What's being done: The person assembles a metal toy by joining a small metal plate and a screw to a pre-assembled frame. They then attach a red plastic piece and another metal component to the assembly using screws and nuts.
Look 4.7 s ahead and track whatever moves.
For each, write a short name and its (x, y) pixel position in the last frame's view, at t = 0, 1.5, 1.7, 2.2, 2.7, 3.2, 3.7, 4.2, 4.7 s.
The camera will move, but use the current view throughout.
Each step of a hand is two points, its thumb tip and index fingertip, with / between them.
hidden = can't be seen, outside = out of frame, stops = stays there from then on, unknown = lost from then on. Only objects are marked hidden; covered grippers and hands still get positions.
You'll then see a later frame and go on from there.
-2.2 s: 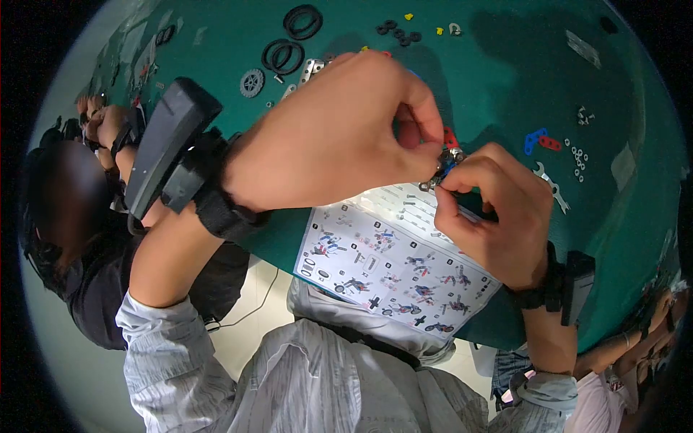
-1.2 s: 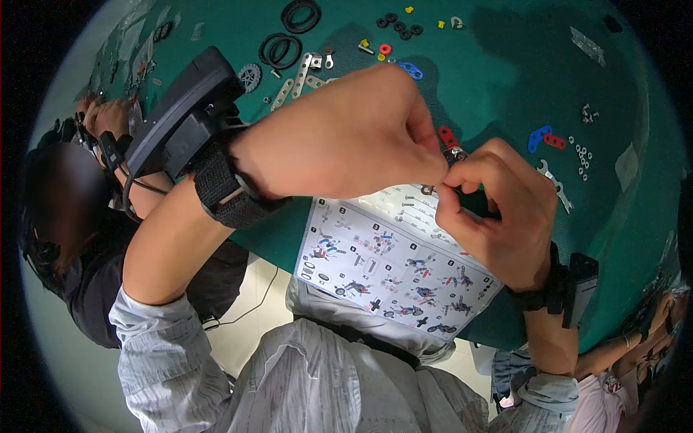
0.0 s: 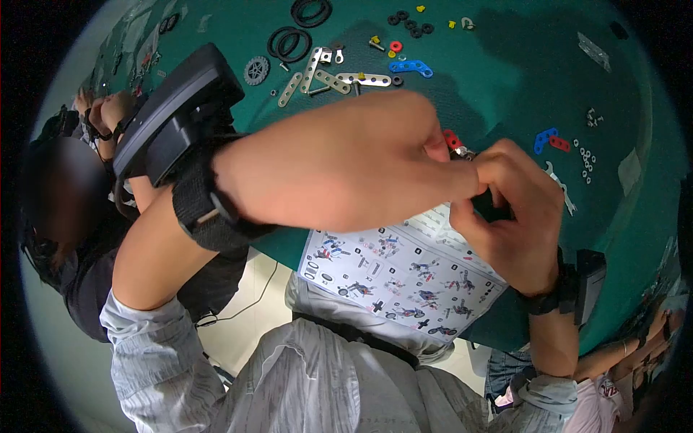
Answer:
metal toy frame assembly with red and blue pieces: (460, 150) (518, 130) (517, 134) (515, 128) (520, 142) (519, 133) (518, 133) (531, 132) (578, 163)
left hand: (444, 189)/(423, 169) (488, 179)/(486, 138) (482, 177)/(481, 144) (491, 171)/(496, 149) (497, 173)/(497, 155) (498, 162)/(499, 148) (488, 164)/(495, 150) (493, 175)/(505, 147) (515, 182)/(541, 157)
right hand: (462, 193)/(474, 186) (500, 174)/(509, 154) (498, 174)/(507, 158) (505, 174)/(512, 161) (510, 184)/(516, 168) (507, 181)/(513, 165) (501, 180)/(507, 167) (513, 175)/(525, 129) (535, 184)/(561, 139)

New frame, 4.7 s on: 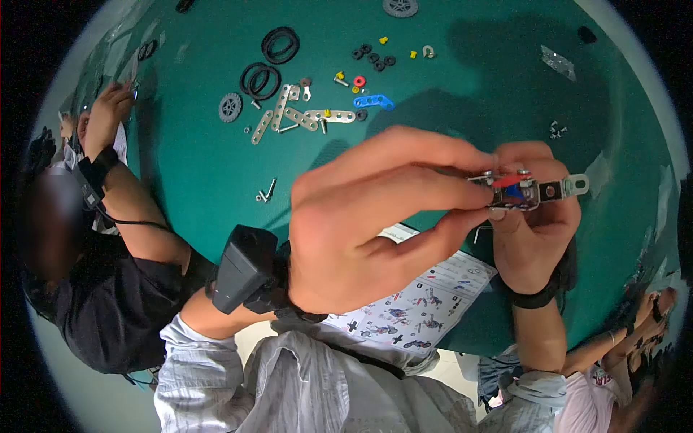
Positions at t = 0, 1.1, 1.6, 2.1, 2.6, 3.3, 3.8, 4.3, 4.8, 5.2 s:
metal toy frame assembly with red and blue pieces: (520, 192) (500, 193) (496, 203) (492, 206) (488, 212) (483, 211) (483, 209) (486, 210) (485, 209) (483, 202)
left hand: (456, 216)/(477, 194) (439, 210)/(451, 183) (442, 219)/(451, 184) (441, 220)/(447, 187) (445, 216)/(450, 183) (437, 212)/(439, 183) (430, 215)/(431, 192) (436, 216)/(444, 189) stops
right hand: (479, 214)/(504, 169) (474, 203)/(485, 184) (476, 207)/(482, 184) (495, 213)/(481, 187) (472, 214)/(479, 184) (476, 207)/(468, 175) (476, 203)/(473, 175) (488, 222)/(475, 185) (484, 202)/(474, 180) (481, 202)/(478, 177)

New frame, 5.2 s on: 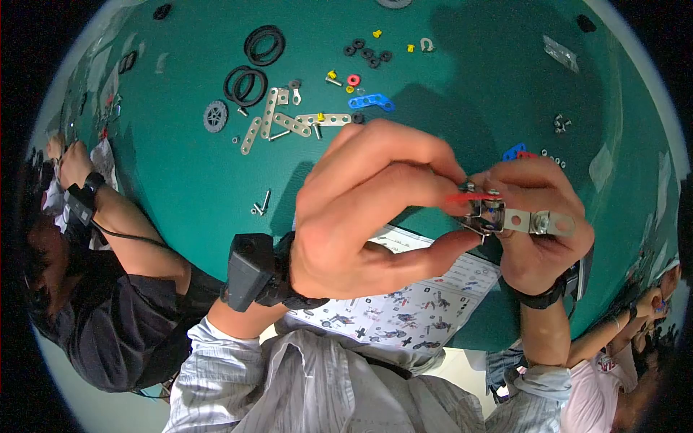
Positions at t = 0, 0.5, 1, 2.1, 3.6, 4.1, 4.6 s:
metal toy frame assembly with red and blue pieces: (491, 214) (488, 203) (487, 188) (487, 182) (493, 222) (495, 235) (489, 238)
left hand: (439, 230)/(452, 200) (429, 218)/(446, 193) (428, 210)/(444, 188) (423, 203)/(435, 185) (428, 203)/(444, 192) (431, 212)/(446, 203) (443, 221)/(449, 205)
right hand: (488, 213)/(486, 190) (482, 215)/(486, 187) (479, 198)/(485, 184) (477, 200)/(486, 162) (475, 217)/(487, 189) (469, 227)/(488, 202) (477, 221)/(488, 209)

